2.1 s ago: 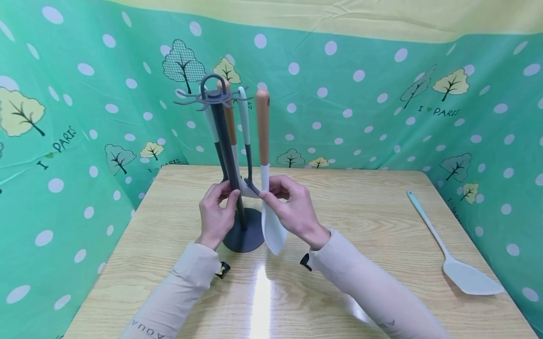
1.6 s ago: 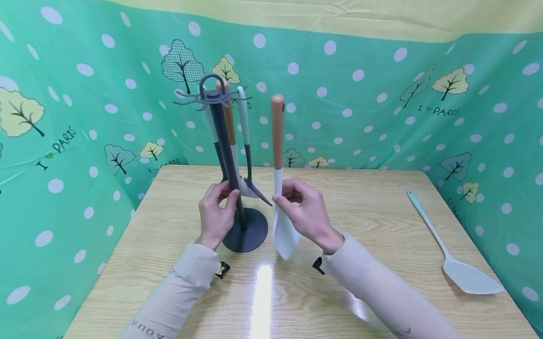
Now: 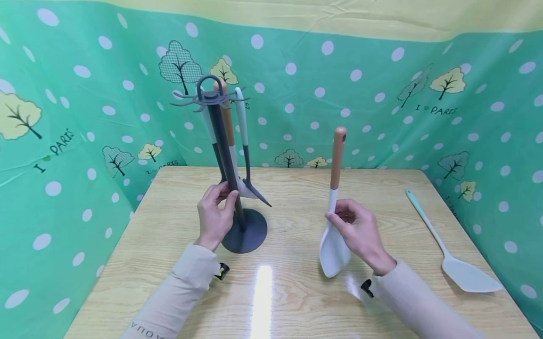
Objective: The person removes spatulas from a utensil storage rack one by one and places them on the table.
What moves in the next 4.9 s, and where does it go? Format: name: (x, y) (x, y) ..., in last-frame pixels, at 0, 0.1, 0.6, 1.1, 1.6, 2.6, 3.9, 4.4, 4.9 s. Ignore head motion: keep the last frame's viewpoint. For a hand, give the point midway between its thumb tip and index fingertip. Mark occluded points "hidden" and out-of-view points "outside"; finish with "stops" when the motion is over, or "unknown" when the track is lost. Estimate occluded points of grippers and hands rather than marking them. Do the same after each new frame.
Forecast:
white spatula with wooden handle: (333, 204) (336, 206) (359, 210) (383, 214) (403, 220) (411, 229) (405, 235) (403, 233) (401, 233)
right hand: (327, 212) (330, 213) (354, 217) (379, 218) (400, 222) (411, 233) (405, 238) (402, 239) (400, 238)

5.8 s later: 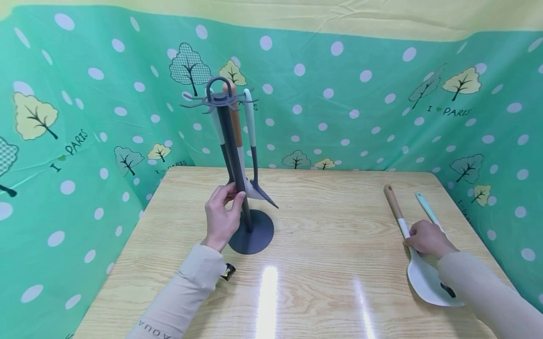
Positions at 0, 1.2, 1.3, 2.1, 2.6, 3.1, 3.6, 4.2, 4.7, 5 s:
right hand: (408, 244) (408, 244) (409, 244) (402, 229) (387, 222) (369, 222) (354, 219) (337, 220) (322, 217) (315, 215)

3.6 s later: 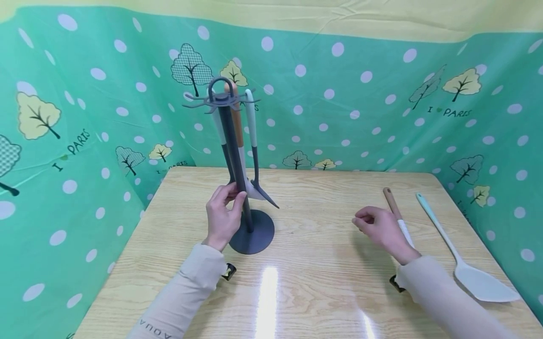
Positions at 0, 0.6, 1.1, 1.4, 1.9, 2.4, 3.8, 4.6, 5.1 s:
right hand: (355, 220) (337, 221) (322, 217) (315, 215) (306, 211) (297, 206) (271, 190) (257, 169) (253, 167)

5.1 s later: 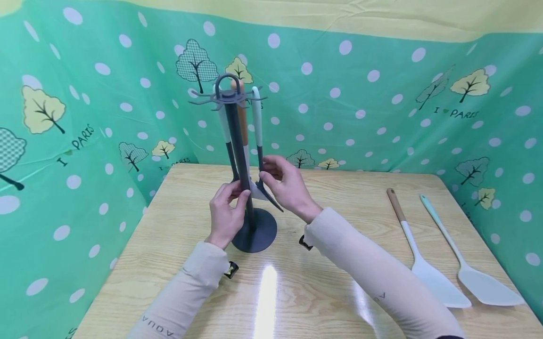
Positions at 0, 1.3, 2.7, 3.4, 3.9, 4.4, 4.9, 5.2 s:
dark gray spatula with mint handle: (260, 152) (269, 161) (272, 173) (274, 174) (281, 174) (299, 180) (313, 188) (324, 192)
right hand: (258, 165) (265, 176) (267, 187) (268, 188) (274, 190) (291, 195) (307, 200) (317, 202)

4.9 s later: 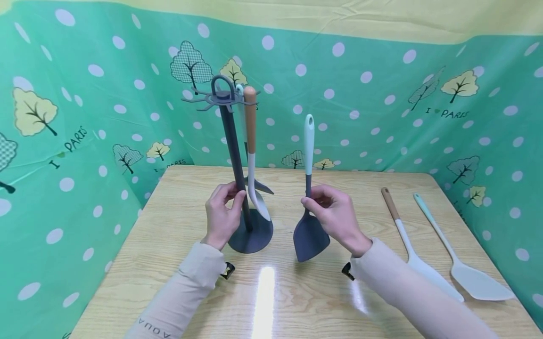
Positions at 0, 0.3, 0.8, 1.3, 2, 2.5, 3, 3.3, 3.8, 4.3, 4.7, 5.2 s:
dark gray spatula with mint handle: (308, 187) (318, 192) (335, 201) (346, 209) (366, 215) (376, 224) (380, 230) (379, 234) (378, 238) stops
right hand: (301, 199) (312, 202) (326, 208) (339, 214) (362, 220) (372, 226) (376, 234) (374, 236) (374, 244) stops

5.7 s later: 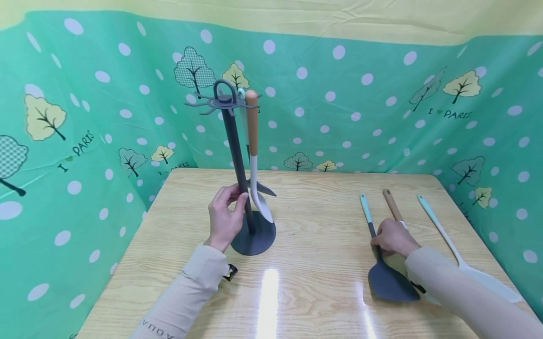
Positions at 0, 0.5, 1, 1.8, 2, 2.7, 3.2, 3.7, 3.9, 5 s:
right hand: (375, 246) (372, 232) (361, 219) (334, 217) (329, 216) (310, 211) (287, 200) (269, 187) (261, 180) (249, 182)

